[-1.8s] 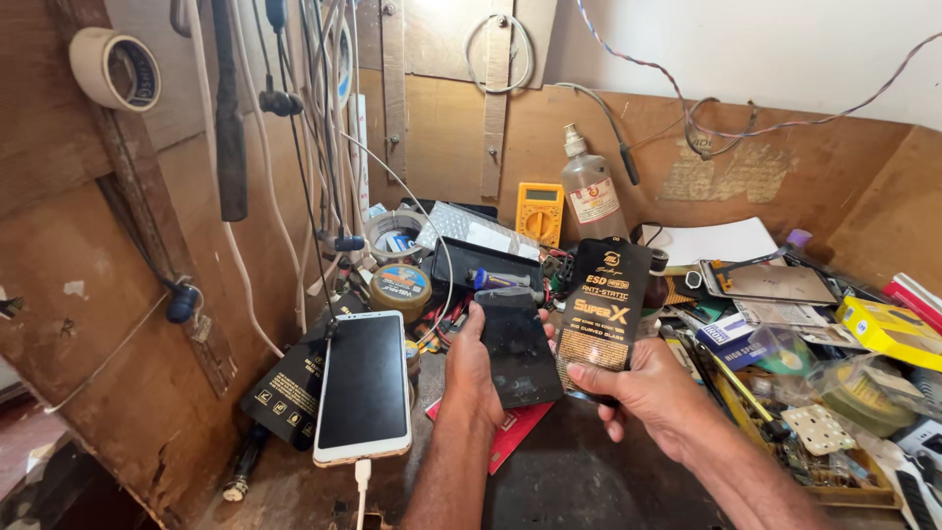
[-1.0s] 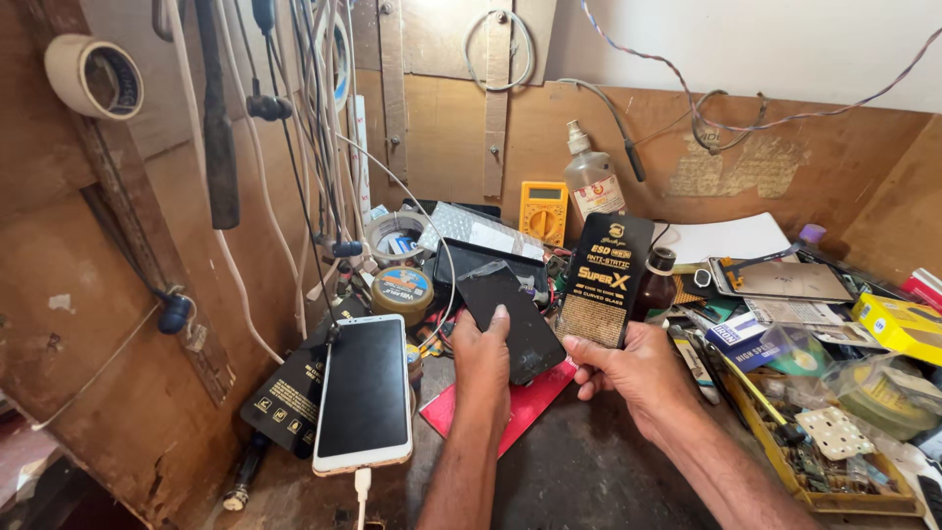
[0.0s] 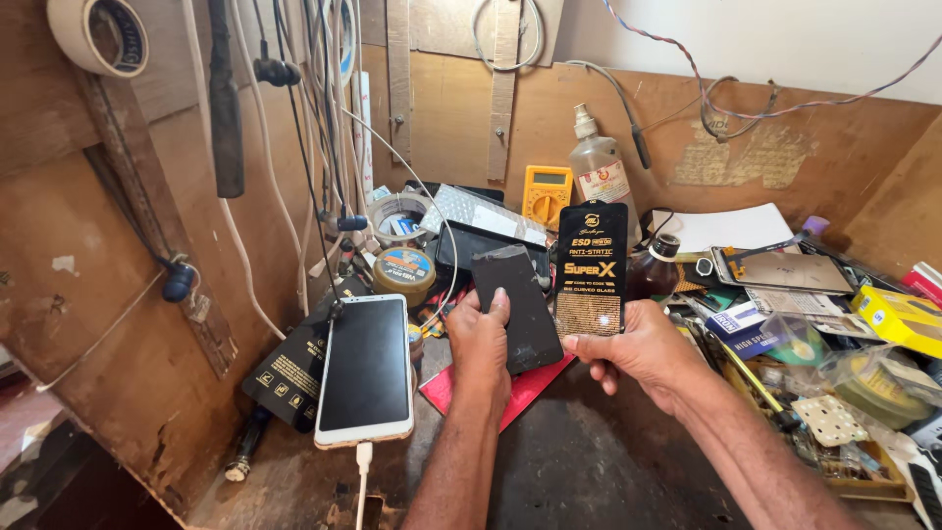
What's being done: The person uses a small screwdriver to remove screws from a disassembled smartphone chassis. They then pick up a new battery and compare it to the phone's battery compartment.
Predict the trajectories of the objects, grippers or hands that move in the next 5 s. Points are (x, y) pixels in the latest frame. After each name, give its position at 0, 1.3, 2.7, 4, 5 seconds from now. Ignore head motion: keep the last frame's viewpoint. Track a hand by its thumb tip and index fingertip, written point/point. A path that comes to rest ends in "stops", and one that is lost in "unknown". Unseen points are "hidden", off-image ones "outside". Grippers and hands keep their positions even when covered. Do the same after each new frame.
black and gold Super X screen protector: (590, 275) (615, 285) (610, 290) (608, 275) (618, 300)

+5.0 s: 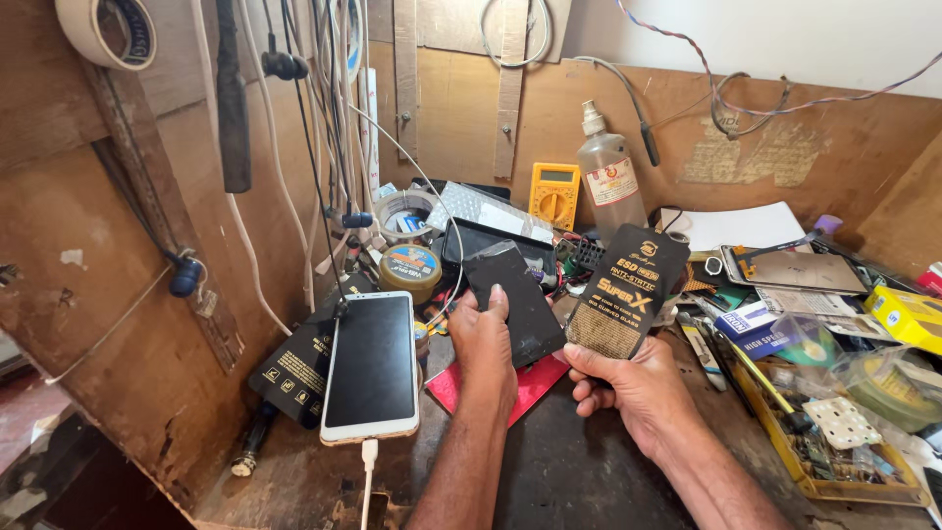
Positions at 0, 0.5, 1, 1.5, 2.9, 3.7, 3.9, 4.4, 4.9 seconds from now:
black and gold Super X screen protector: (624, 297) (621, 284) (628, 296) (629, 291) (642, 296) (635, 275) (618, 277) (596, 278) (586, 259)
left hand: (500, 285)/(506, 275) (506, 285)/(521, 278) (491, 283)/(500, 275) (489, 282)/(492, 277) (495, 283)/(504, 272) (505, 284)/(520, 273) (505, 287)/(507, 270) (503, 284)/(504, 267) (520, 288)/(527, 281)
right hand: (570, 349)/(573, 353) (573, 348)/(576, 349) (560, 346)/(560, 350) (558, 340)/(560, 347) (571, 337)/(566, 338) (588, 342)/(590, 344) (584, 339)/(591, 343) (579, 333)/(582, 331) (576, 325)/(584, 325)

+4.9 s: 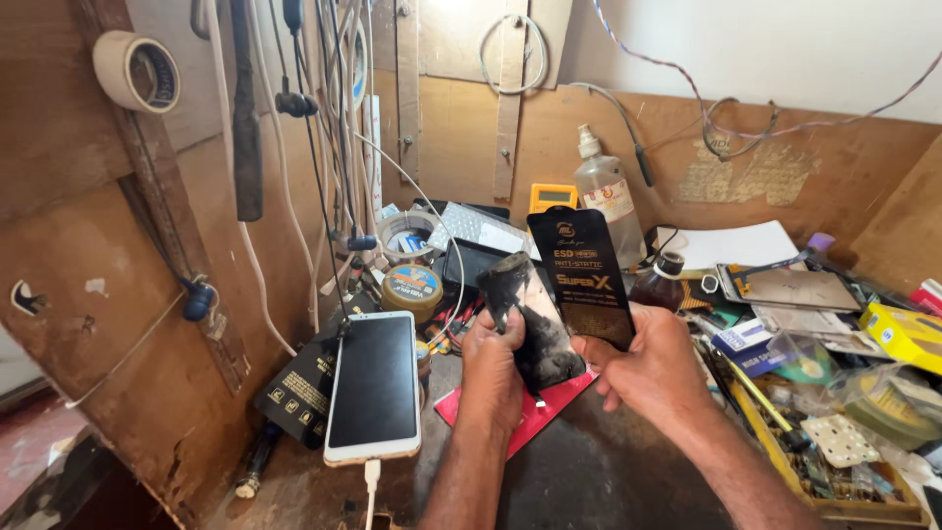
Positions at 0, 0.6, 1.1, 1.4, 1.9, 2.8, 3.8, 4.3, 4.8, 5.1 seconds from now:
black and gold Super X screen protector: (583, 281) (595, 270) (576, 255) (569, 262) (559, 249) (551, 236) (591, 231) (588, 225) (582, 224) (595, 230)
left hand: (519, 310)/(525, 303) (513, 308)/(522, 300) (510, 299)/(467, 282) (526, 294)/(480, 278) (520, 299)/(485, 281) (560, 328)/(462, 280) (578, 353)/(488, 279) stops
right hand: (574, 346)/(582, 346) (577, 336)/(578, 338) (562, 326)/(571, 332) (561, 335)/(568, 335) (550, 320)/(558, 322) (536, 300)/(539, 296) (562, 284)/(566, 278) (560, 278)/(566, 275) (559, 280)/(565, 273) (561, 286)/(563, 279)

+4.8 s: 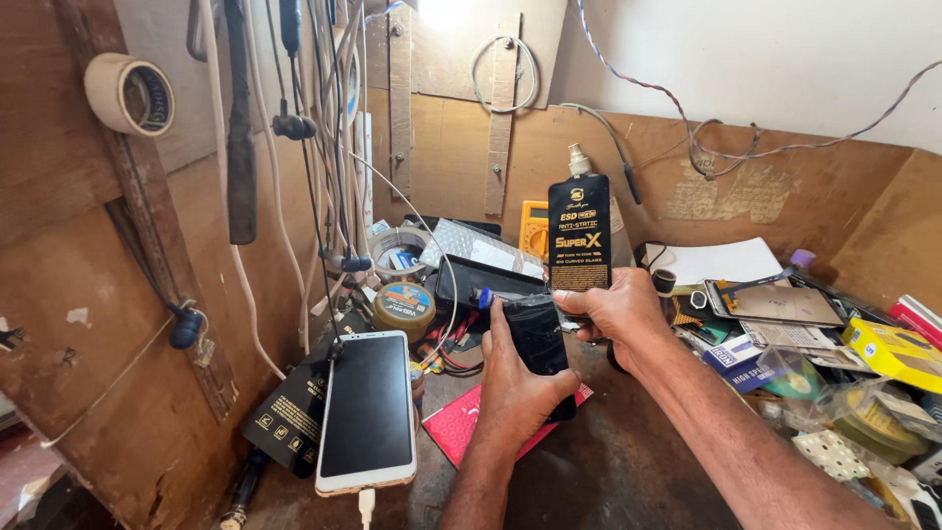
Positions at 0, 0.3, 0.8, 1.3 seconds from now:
black and gold Super X screen protector: (580, 243) (593, 249) (600, 292) (591, 284)
right hand: (558, 299)/(563, 292) (561, 305)/(562, 298) (571, 343)/(577, 343) (565, 334)/(567, 329)

